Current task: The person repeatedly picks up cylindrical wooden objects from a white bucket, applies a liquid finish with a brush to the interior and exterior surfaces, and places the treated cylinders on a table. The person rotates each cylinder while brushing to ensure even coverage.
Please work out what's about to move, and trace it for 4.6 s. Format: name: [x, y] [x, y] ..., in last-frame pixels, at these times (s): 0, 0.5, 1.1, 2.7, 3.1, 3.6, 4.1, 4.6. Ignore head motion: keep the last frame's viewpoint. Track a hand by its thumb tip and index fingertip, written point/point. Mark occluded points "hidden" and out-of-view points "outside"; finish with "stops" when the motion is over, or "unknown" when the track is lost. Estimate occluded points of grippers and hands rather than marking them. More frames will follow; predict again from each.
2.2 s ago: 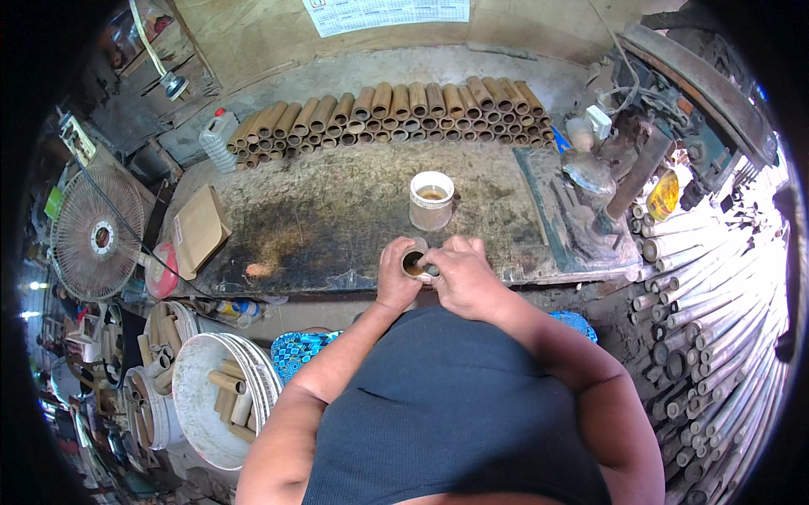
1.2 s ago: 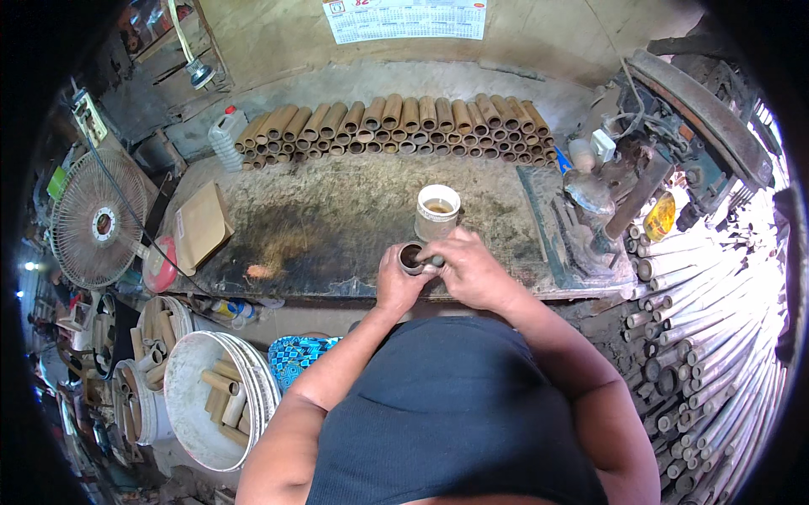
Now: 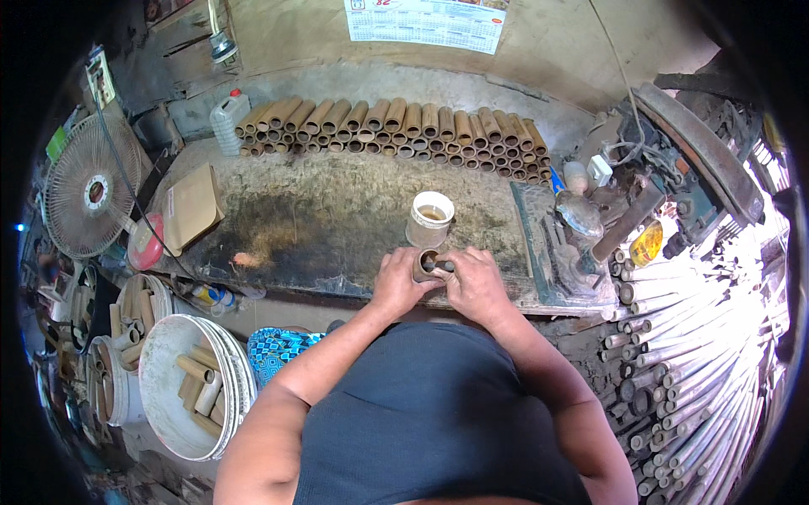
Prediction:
bamboo tube: [427, 265] [433, 266] [436, 277] [433, 280] [422, 291] [413, 294] [406, 290] [399, 275]
long-handled paintbrush: [442, 265] [453, 273] [455, 285] [461, 284] [450, 289] [440, 296] [425, 295] [439, 275]
left hand: [433, 281]/[419, 253] [438, 286]/[424, 252] [439, 298]/[439, 263] [433, 303]/[437, 265] [426, 304]/[428, 273] [421, 299]/[420, 273] [420, 299]/[410, 269] [418, 286]/[399, 258]
right hand: [448, 276]/[443, 259] [460, 288]/[453, 268] [473, 293]/[455, 282] [473, 292]/[453, 279] [461, 299]/[445, 287] [446, 308]/[436, 289] [428, 302]/[417, 283] [441, 288]/[440, 269]

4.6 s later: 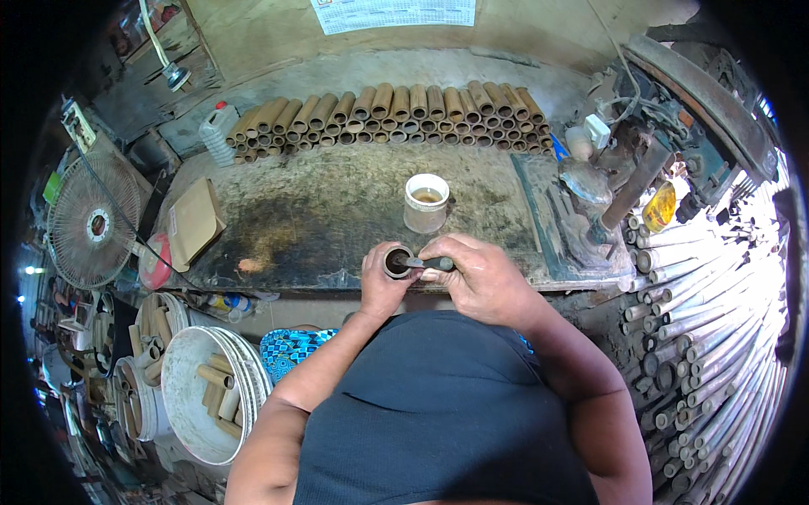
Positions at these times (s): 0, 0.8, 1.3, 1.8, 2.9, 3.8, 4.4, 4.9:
bamboo tube: [398, 264] [423, 258] [408, 254] [397, 254] [378, 247] [385, 244] [384, 244] [393, 243]
long-handled paintbrush: [427, 263] [435, 258] [421, 239] [422, 224] [464, 188] [443, 211] [447, 228] [457, 204]
left hand: [420, 273]/[396, 246] [429, 274]/[415, 242] [429, 269]/[407, 242] [410, 254]/[391, 237] [360, 230]/[379, 231] [359, 229]/[391, 233] [358, 229]/[392, 231] [385, 235]/[388, 217]
right hand: [430, 276]/[427, 256] [442, 270]/[435, 249] [431, 249]/[427, 231] [431, 226]/[432, 211] [482, 186]/[485, 182] [479, 199]/[472, 197] [490, 210]/[482, 208] [502, 195]/[494, 189]

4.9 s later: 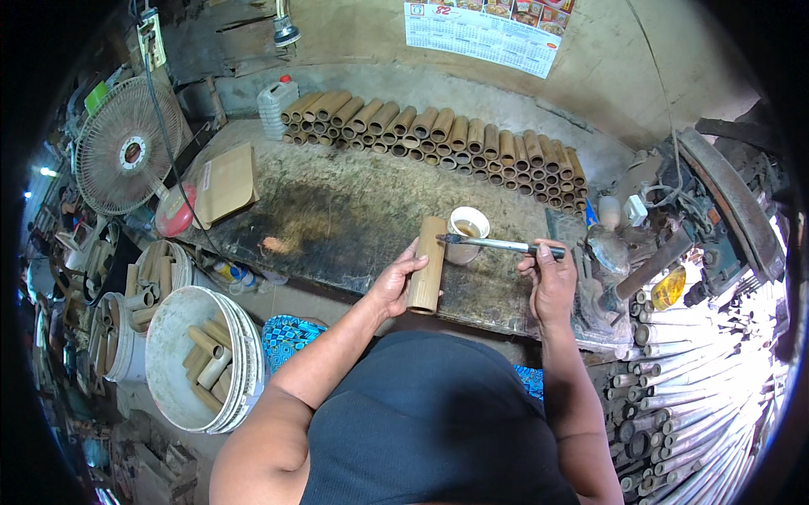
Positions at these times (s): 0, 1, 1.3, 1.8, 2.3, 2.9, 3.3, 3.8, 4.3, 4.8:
bamboo tube: [427, 264] [427, 264] [426, 264] [425, 267] [430, 266] [429, 267] [428, 266] [430, 268] [432, 272] [406, 237]
long-handled paintbrush: [501, 245] [491, 268] [489, 271] [506, 253] [508, 249] [493, 253] [491, 270] [495, 275] [499, 244] [528, 255]
left hand: [424, 255]/[427, 238] [417, 254]/[426, 235] [417, 256]/[426, 236] [424, 255]/[437, 252] [416, 253]/[440, 255] [415, 253]/[441, 257] [416, 251]/[440, 256] [417, 252]/[441, 259] [418, 257]/[445, 261] [401, 230]/[412, 232]
right hand: [543, 247]/[537, 240] [532, 260]/[526, 257] [527, 262]/[521, 260] [547, 256]/[541, 251] [548, 252]/[541, 247] [531, 250]/[526, 247] [531, 263]/[526, 260] [533, 268]/[528, 265] [537, 239]/[532, 239] [531, 286]/[530, 271]

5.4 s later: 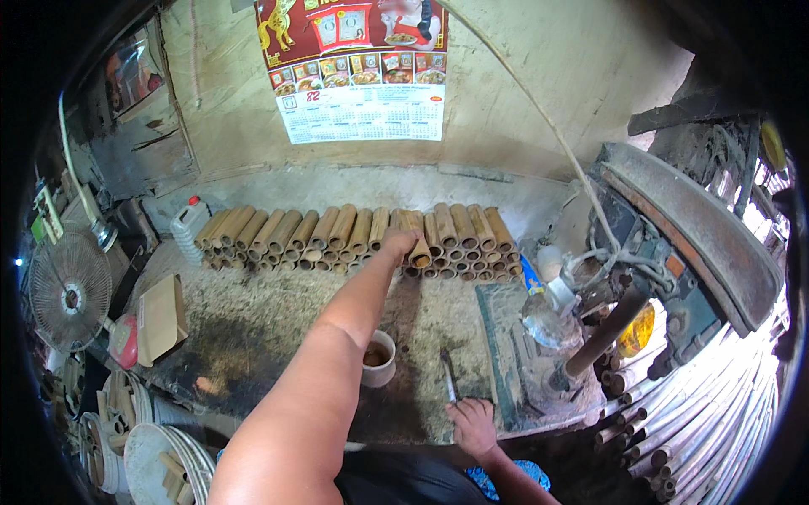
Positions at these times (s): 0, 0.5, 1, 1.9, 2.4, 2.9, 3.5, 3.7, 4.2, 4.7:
bamboo tube: [415, 240] [426, 221] stops
long-handled paintbrush: [450, 383] [451, 385] [451, 380] [444, 228] [472, 324] [474, 334] [404, 341] [413, 340] [417, 358] [383, 361]
bamboo tube: [174, 468] [174, 468] [174, 468] [174, 468] [174, 468] [174, 464] [133, 443] [172, 408] [331, 381] [330, 381]
left hand: [416, 232]/[404, 234] [421, 232]/[411, 224] [338, 244]/[332, 237] outside [210, 500]/[203, 487] [189, 464]/[181, 469] [146, 446]/[139, 431] [199, 425]/[184, 394] [355, 397]/[331, 370] [356, 396]/[335, 367]
right hand: [457, 421]/[448, 407] [454, 425]/[449, 412] [460, 417]/[454, 403] [439, 212]/[449, 206] [501, 297]/[502, 297] [500, 317]/[504, 310] [419, 335]/[420, 326] [424, 340]/[425, 331] [431, 366]/[430, 353] [420, 363]/[414, 349]

